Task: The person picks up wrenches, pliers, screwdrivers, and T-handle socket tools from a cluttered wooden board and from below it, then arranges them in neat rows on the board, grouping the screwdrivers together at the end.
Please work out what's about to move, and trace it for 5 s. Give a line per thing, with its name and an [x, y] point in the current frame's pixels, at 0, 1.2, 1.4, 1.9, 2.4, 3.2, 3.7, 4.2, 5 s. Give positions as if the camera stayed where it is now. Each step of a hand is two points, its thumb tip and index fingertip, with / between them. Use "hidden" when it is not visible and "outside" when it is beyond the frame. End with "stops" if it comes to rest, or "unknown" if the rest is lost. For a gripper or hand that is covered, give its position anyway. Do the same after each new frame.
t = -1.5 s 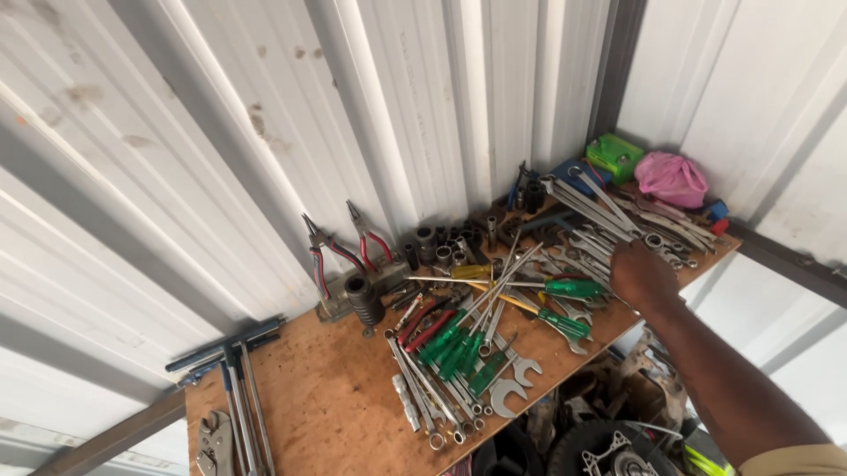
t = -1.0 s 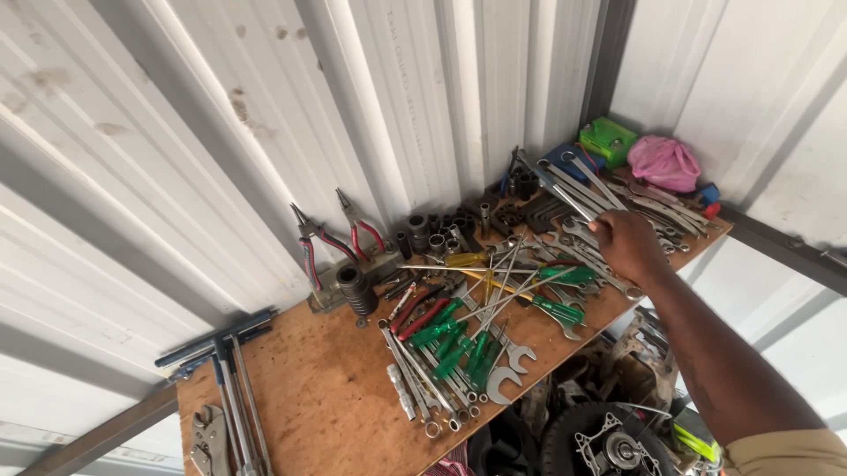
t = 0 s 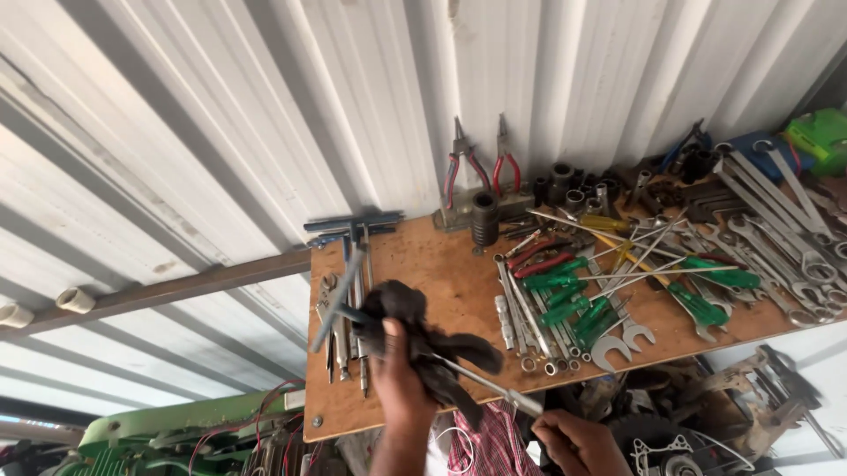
T-handle socket wrench: [430, 357] [424, 335] [422, 338] [560, 347] [600, 335] [572, 379] [568, 403] [641, 365] [500, 398]
dark cleaning rag: [417, 341] [475, 373] [504, 381] [544, 437] [528, 411] [504, 372] [532, 380] [495, 394] [494, 383]
left hand: [395, 322]/[402, 308] [467, 362]/[478, 350] [520, 389]/[513, 367] [548, 457]/[556, 428] unknown
right hand: [541, 436]/[538, 428] [522, 430]/[520, 403] [544, 421]/[533, 415] [552, 379]/[536, 367] [628, 359]/[606, 357] [594, 395]/[596, 371] [592, 412]/[583, 426] [638, 400]/[632, 420] [554, 442]/[547, 450]

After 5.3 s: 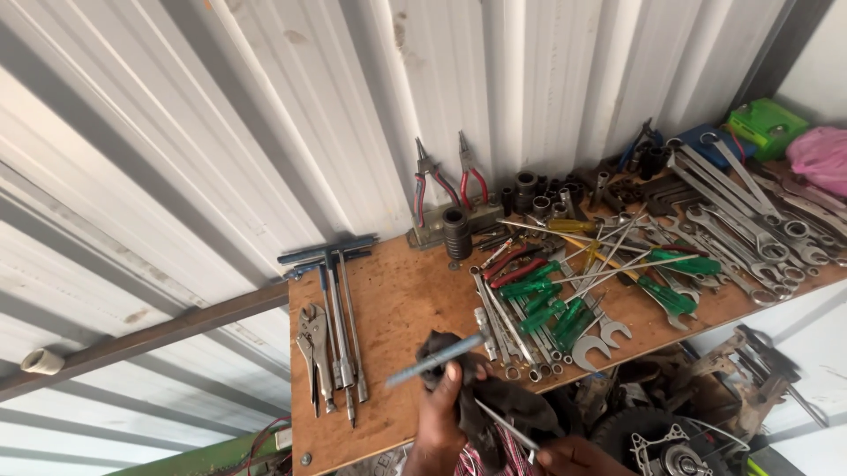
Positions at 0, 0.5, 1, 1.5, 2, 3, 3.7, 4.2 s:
T-handle socket wrench: [492, 414] [498, 407] [491, 404] [496, 396] [488, 391] [370, 292] [349, 288] [347, 294]
dark cleaning rag: [479, 393] [484, 389] [475, 386] [483, 385] [472, 387] [372, 450] [372, 452] [384, 451]
left hand: [454, 368]/[472, 369] [465, 367]/[466, 359] [452, 356]/[459, 355] [446, 346]/[457, 351] [439, 347]/[454, 352] outside/[378, 431] [381, 474]/[375, 435] [389, 466]/[379, 429]
right hand: [548, 448]/[546, 466] [555, 438]/[566, 462] [550, 437]/[564, 461] [550, 435]/[562, 456] [542, 433]/[553, 448] [384, 340]/[395, 349] [352, 318]/[364, 317] [347, 323]/[362, 315]

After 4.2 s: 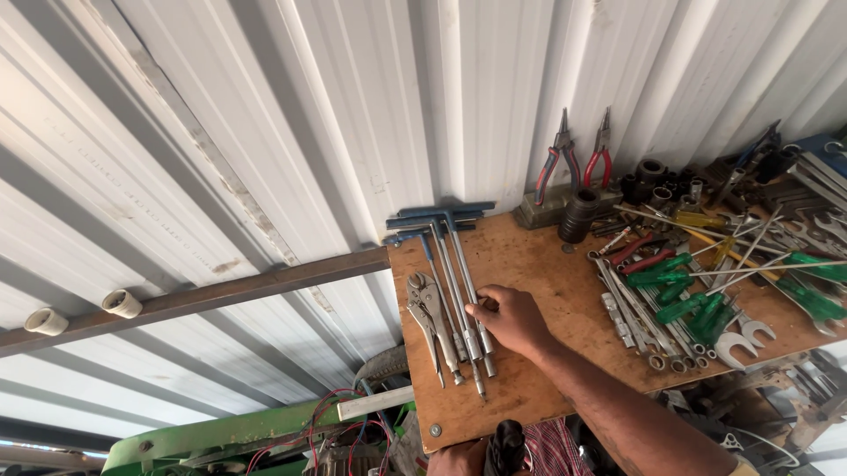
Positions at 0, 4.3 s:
T-handle socket wrench: [467, 278] [509, 294]
dark cleaning rag: [506, 447] [733, 391]
long green-handled screwdriver: [754, 249] [646, 345]
left hand: [517, 463]/[494, 423] [706, 363]/[719, 349]
right hand: [469, 308]/[478, 302] [781, 435]/[788, 418]

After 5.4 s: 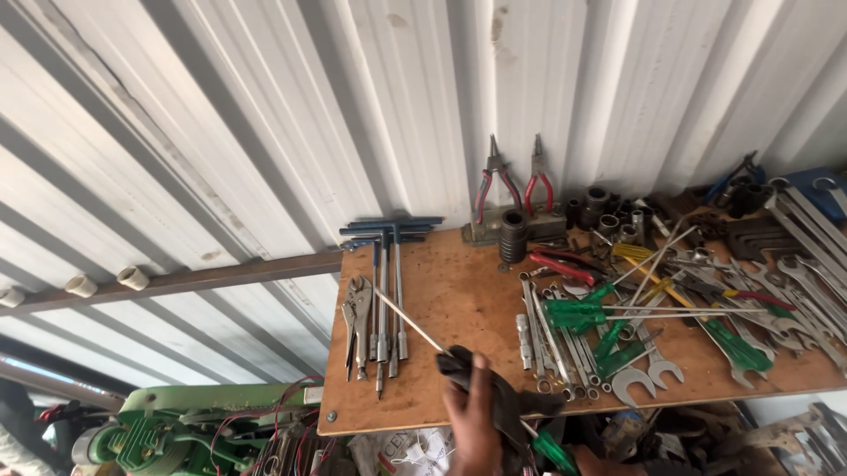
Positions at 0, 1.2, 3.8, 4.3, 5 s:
dark cleaning rag: [490, 394] [342, 417] hidden hidden [382, 452]
long green-handled screwdriver: [483, 385] [508, 399] [384, 339] stops
pair of green-handled screwdrivers: [625, 312] [625, 312] [604, 308] [618, 316] [468, 351]
left hand: [481, 361]/[483, 376] [321, 418]/[352, 415] unknown

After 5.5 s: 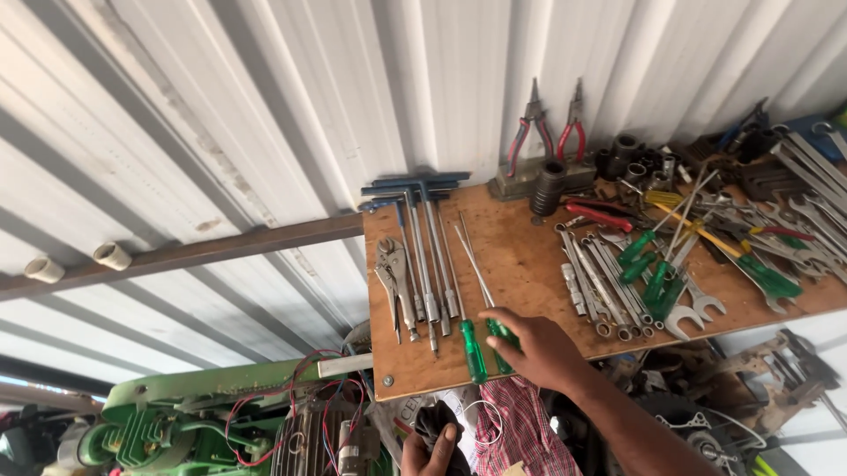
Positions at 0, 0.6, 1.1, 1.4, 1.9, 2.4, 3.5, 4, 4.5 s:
dark cleaning rag: [437, 430] [440, 433] [440, 436] [442, 439] [445, 440] [447, 437] hidden [457, 397] hidden
left hand: [450, 429]/[449, 421] [454, 432]/[456, 426] [453, 433]/[454, 425] [454, 435]/[453, 424] [457, 436]/[459, 432] [461, 434]/[463, 433] unknown
right hand: [490, 344]/[484, 317] [497, 342]/[503, 312] [492, 339]/[495, 317] [479, 359]/[486, 305] [486, 402]/[473, 316] [499, 404]/[482, 318] [647, 253]/[667, 245] [463, 247]/[468, 236] [495, 293]/[501, 284]

